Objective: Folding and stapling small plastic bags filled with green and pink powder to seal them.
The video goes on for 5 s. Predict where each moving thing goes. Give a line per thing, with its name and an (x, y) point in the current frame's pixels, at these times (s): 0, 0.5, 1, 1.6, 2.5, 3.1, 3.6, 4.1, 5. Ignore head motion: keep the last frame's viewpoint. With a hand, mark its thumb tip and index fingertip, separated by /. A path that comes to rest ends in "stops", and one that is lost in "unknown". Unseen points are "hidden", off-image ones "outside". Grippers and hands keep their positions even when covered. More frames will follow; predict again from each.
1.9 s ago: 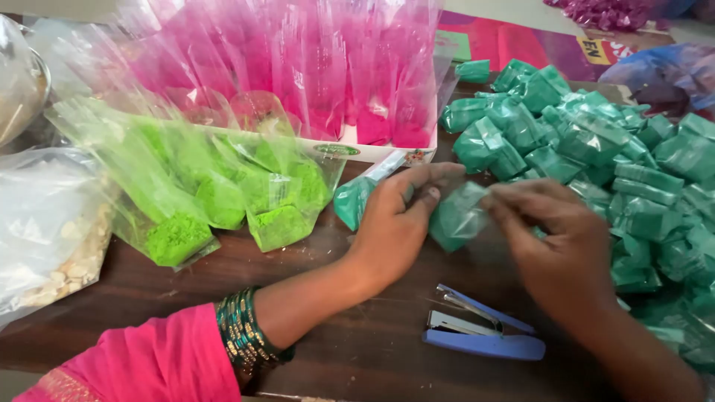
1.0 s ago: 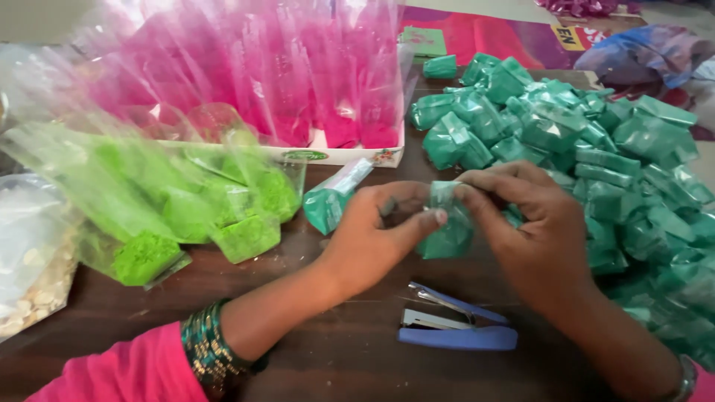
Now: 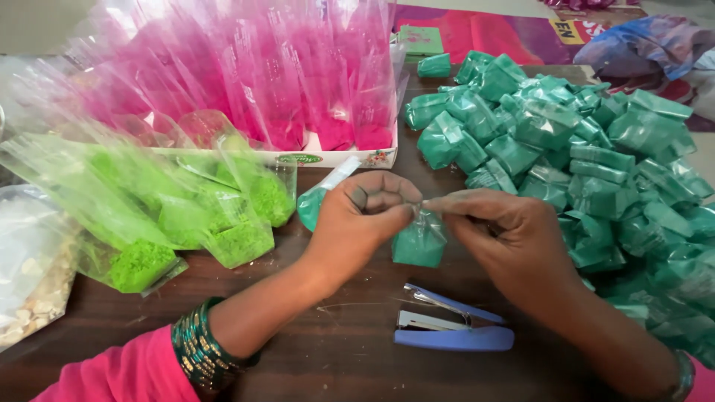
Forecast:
small bag of teal-green powder: (419, 238) (427, 231) (416, 255) (417, 216) (422, 227) (429, 240) (426, 246) (425, 240) (414, 233)
left hand: (409, 210)/(414, 200) (423, 212)/(425, 189) (413, 232)/(418, 220) (392, 202)/(401, 176) (404, 196)/(424, 188) (416, 212)/(424, 213) (421, 226)/(420, 221) (411, 215)/(424, 212) (419, 242)/(424, 219)
right hand: (452, 219)/(433, 206) (451, 219)/(447, 208) (434, 234)/(434, 223) (443, 238)/(440, 220) (446, 220)/(450, 202) (450, 223)/(444, 204) (450, 232)/(442, 213) (449, 237)/(447, 219) (446, 241)/(442, 224)

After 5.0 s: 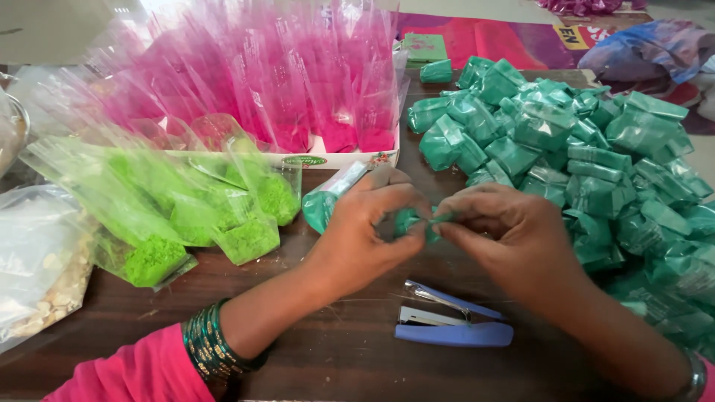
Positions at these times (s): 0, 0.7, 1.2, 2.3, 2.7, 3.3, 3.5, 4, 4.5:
small bag of teal-green powder: (414, 224) (424, 212) (420, 219) (418, 194) (400, 195) (423, 219) (428, 225) (429, 232) (433, 241)
blue stapler: (452, 323) (452, 323) (452, 323) (452, 323) (452, 323) (476, 285) (475, 281) (476, 285) (492, 287)
left hand: (420, 232)/(423, 211) (422, 203)/(427, 189) (427, 212)/(426, 204) (432, 190)/(434, 178) (414, 188)/(419, 179) (440, 220)/(445, 211) (443, 240)/(447, 225) (443, 250)/(449, 241) (451, 302)/(450, 257)
right hand: (446, 233)/(442, 216) (456, 214)/(448, 195) (452, 219)/(443, 209) (439, 208)/(441, 198) (434, 247)/(436, 229) (464, 311)/(463, 260) (467, 303)/(464, 253) (465, 306)/(465, 256) (480, 309)/(485, 250)

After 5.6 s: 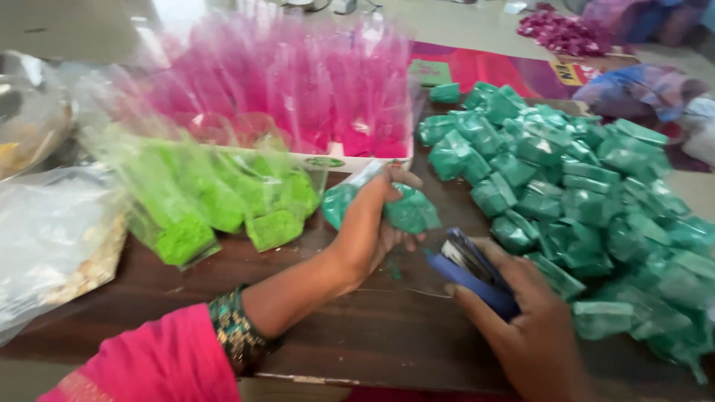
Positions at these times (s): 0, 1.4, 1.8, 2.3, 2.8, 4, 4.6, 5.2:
small bag of teal-green powder: (343, 201) (343, 201) (455, 172) (448, 196) (436, 182) (456, 208) (446, 224) (442, 228)
blue stapler: (475, 276) (450, 299) stops
left hand: (389, 179)/(416, 184) (486, 328)/(481, 312) (414, 200)/(402, 169) (446, 215)/(433, 183) (423, 177)/(410, 186) (442, 203)/(433, 202) (438, 205)/(441, 191) (440, 205)/(443, 185)
right hand: (459, 294)/(477, 246) (380, 209)/(360, 173) (471, 139)/(468, 133) (474, 157)/(466, 146) (474, 232)/(479, 203) (488, 199)/(484, 181) (477, 205)/(483, 191) (479, 202)/(489, 186)

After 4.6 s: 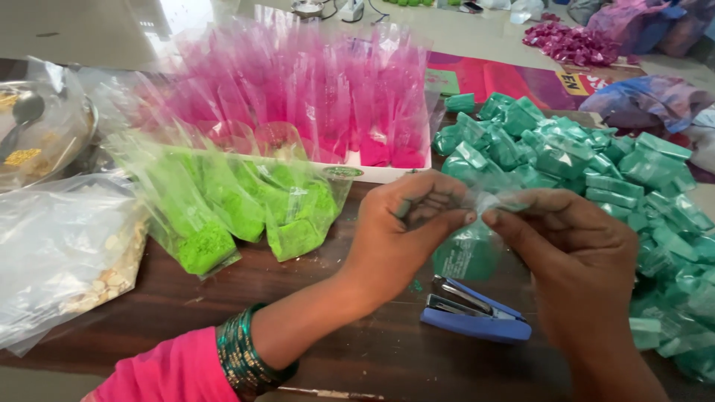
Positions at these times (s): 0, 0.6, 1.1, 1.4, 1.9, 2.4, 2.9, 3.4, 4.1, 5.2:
small bag of teal-green powder: (469, 237) (466, 240) (463, 253) (464, 243) (478, 234) (485, 234) (476, 220) (472, 197) (495, 191) (482, 224)
left hand: (463, 218)/(466, 204) (465, 218)/(468, 197) (464, 221)/(470, 191) (465, 220)/(464, 189) (466, 224)/(467, 192) (476, 234)/(472, 225) (464, 224)/(465, 217) (445, 192)/(448, 183) (471, 229)/(461, 198) (463, 215)/(460, 207)
right hand: (502, 218)/(508, 203) (505, 214)/(515, 198) (495, 224)/(499, 205) (498, 224)/(516, 200) (508, 214)/(505, 203) (517, 211)/(519, 197) (495, 218)/(483, 198) (492, 220)/(486, 192) (515, 215)/(511, 199) (502, 229)/(508, 208)

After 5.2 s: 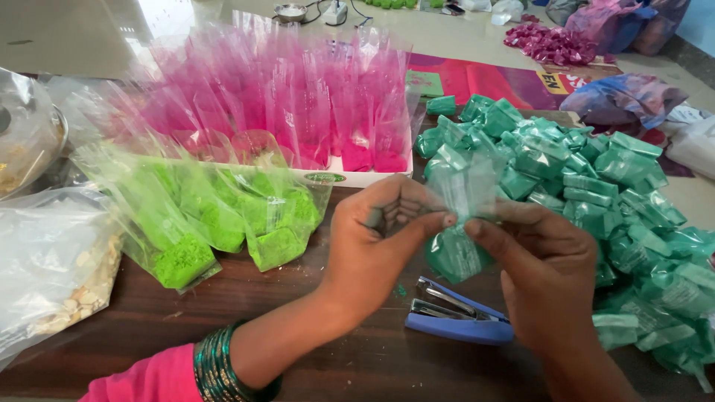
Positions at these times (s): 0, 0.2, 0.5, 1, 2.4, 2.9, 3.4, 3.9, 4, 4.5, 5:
small bag of teal-green powder: (461, 227) (463, 223) (450, 240) (465, 202) (494, 179) (469, 189) (467, 187) (481, 170) (481, 168) (460, 171) (451, 166)
left hand: (442, 218)/(438, 211) (446, 227)/(442, 201) (450, 224)/(432, 220) (461, 242)/(451, 199) (428, 207)/(444, 183) (427, 216)/(436, 197) (419, 209)/(434, 216) (421, 196)/(442, 196) (422, 192)/(442, 198) (424, 193)/(432, 184) (417, 187)/(424, 182)
right hand: (481, 231)/(486, 210) (485, 232)/(489, 207) (487, 230)/(489, 216) (501, 189)/(506, 171) (545, 162)/(558, 144) (515, 183)/(535, 175) (482, 250)/(479, 175) (477, 225)/(478, 175) (474, 227)/(477, 175) (469, 234)/(476, 186) (463, 228)/(482, 188)

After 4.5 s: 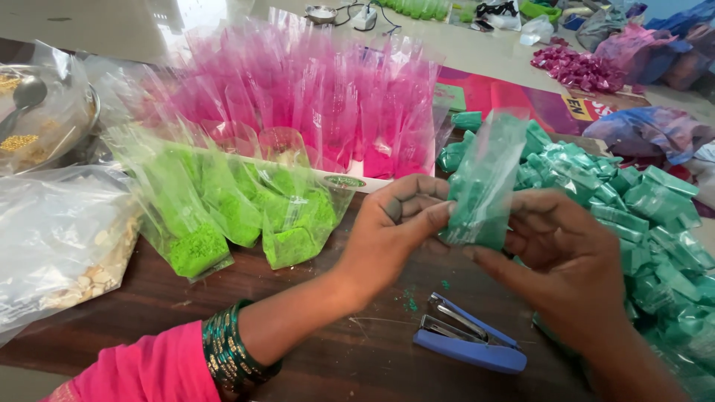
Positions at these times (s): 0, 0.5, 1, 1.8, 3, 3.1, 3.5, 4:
small bag of teal-green powder: (484, 190) (475, 184) (459, 186) (435, 192) (461, 193) (467, 195) (489, 181) (490, 186)
left hand: (444, 209)/(453, 200) (438, 202)/(446, 197) (434, 193)/(443, 201) (411, 198)/(430, 190) (429, 199)/(438, 214) (432, 198)/(434, 213) (472, 241)/(469, 194) (463, 235)/(453, 202)
right hand: (487, 256)/(500, 207) (482, 249)/(506, 210) (480, 253)/(503, 216) (448, 264)/(463, 233) (460, 250)/(460, 217) (468, 245)/(466, 224) (502, 221)/(506, 205) (495, 226)/(508, 216)

